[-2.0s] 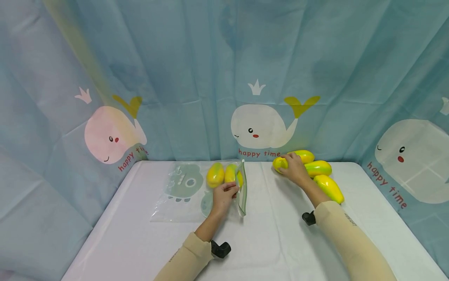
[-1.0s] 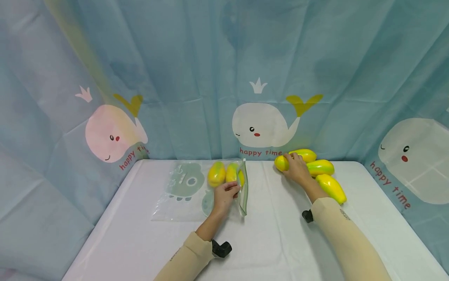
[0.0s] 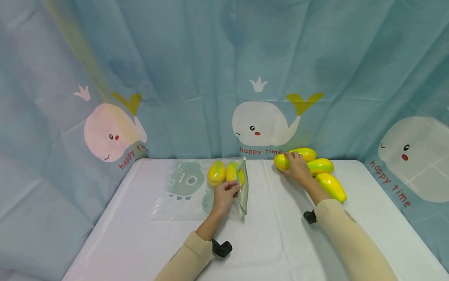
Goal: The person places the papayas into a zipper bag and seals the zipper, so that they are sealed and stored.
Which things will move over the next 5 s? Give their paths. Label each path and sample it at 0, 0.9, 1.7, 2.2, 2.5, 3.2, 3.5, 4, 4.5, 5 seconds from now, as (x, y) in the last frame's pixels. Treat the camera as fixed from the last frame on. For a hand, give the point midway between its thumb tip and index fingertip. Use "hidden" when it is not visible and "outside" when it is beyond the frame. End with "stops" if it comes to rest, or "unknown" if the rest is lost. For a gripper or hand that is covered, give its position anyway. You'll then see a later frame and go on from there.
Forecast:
yellow papaya: (217, 173) (217, 173) (217, 173) (217, 173) (217, 173) (217, 173) (214, 174) (211, 175) (208, 174) (207, 172)
yellow-green papaya: (234, 173) (234, 173) (234, 173) (234, 173) (234, 173) (234, 173) (231, 175) (228, 176) (224, 178) (222, 177)
yellow papaya: (284, 165) (278, 170) (273, 173) (267, 174) (264, 174) (253, 177) (252, 179) (249, 179) (244, 178) (241, 177)
right hand: (280, 162) (274, 165) (270, 166) (265, 167) (261, 166) (251, 170) (249, 171) (246, 174) (243, 173) (243, 175)

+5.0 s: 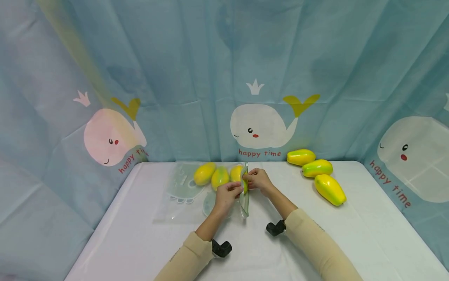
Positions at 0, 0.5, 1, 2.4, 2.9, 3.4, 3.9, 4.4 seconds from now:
right hand: (241, 177) (242, 176) (256, 177) (304, 169) (317, 172) (326, 180) (327, 184) (328, 186)

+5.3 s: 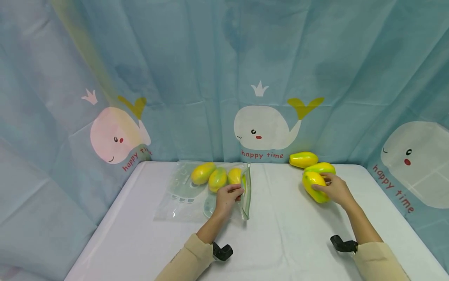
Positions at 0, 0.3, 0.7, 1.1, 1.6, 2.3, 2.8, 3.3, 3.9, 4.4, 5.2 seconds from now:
yellow papaya: (203, 173) (203, 173) (203, 173) (203, 173) (203, 173) (203, 173) (198, 173) (192, 173) (189, 174) (186, 175) (179, 175)
yellow-green papaya: (218, 180) (218, 180) (218, 180) (218, 180) (218, 180) (218, 180) (212, 180) (208, 179) (205, 178) (202, 178) (196, 178)
yellow papaya: (237, 179) (237, 179) (237, 179) (237, 179) (237, 179) (237, 179) (232, 179) (226, 178) (223, 176) (220, 176) (216, 176)
yellow papaya: (316, 187) (305, 185) (292, 182) (280, 182) (268, 183) (258, 185) (255, 185) (246, 184) (241, 179) (237, 178) (233, 179)
right hand: (314, 181) (303, 179) (290, 176) (277, 175) (265, 176) (255, 180) (248, 179) (245, 181) (244, 178) (242, 180) (250, 175)

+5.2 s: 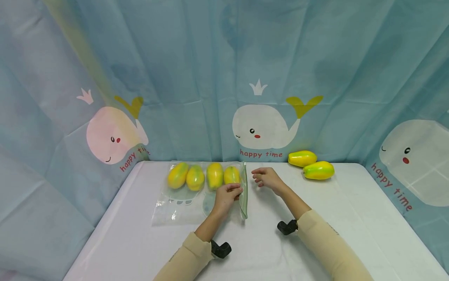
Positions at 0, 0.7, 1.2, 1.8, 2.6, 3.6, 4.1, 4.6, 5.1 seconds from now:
yellow-green papaya: (319, 170) (319, 170) (319, 170) (317, 171) (316, 175) (297, 181) (284, 185) (270, 189) (260, 193)
right hand: (249, 175) (274, 164) (298, 160) (313, 164) (316, 173) (295, 181) (282, 185) (268, 190) (257, 193)

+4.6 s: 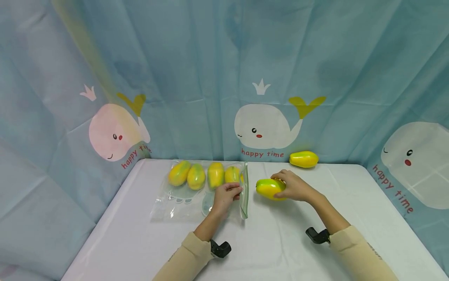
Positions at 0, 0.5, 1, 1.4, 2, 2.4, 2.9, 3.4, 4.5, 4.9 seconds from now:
yellow-green papaya: (272, 189) (261, 193) (254, 200) (249, 201) (246, 201) (240, 201) (234, 202) (222, 203) stops
right hand: (270, 189) (258, 193) (248, 199) (243, 200) (247, 198) (244, 198) (240, 198) (242, 198) (280, 168) (290, 160)

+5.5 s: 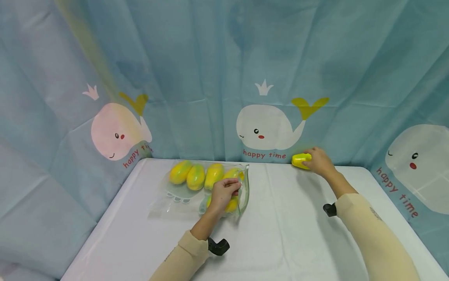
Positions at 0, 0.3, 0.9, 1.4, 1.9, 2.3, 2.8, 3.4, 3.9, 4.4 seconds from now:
yellow papaya: (305, 161) (305, 162) (304, 161) (303, 162) (303, 163) (303, 163) (304, 163) (304, 167) (301, 169) (301, 172)
right hand: (301, 158) (301, 159) (302, 159) (304, 160) (302, 161) (303, 161) (304, 162) (303, 168) (300, 170) (300, 172)

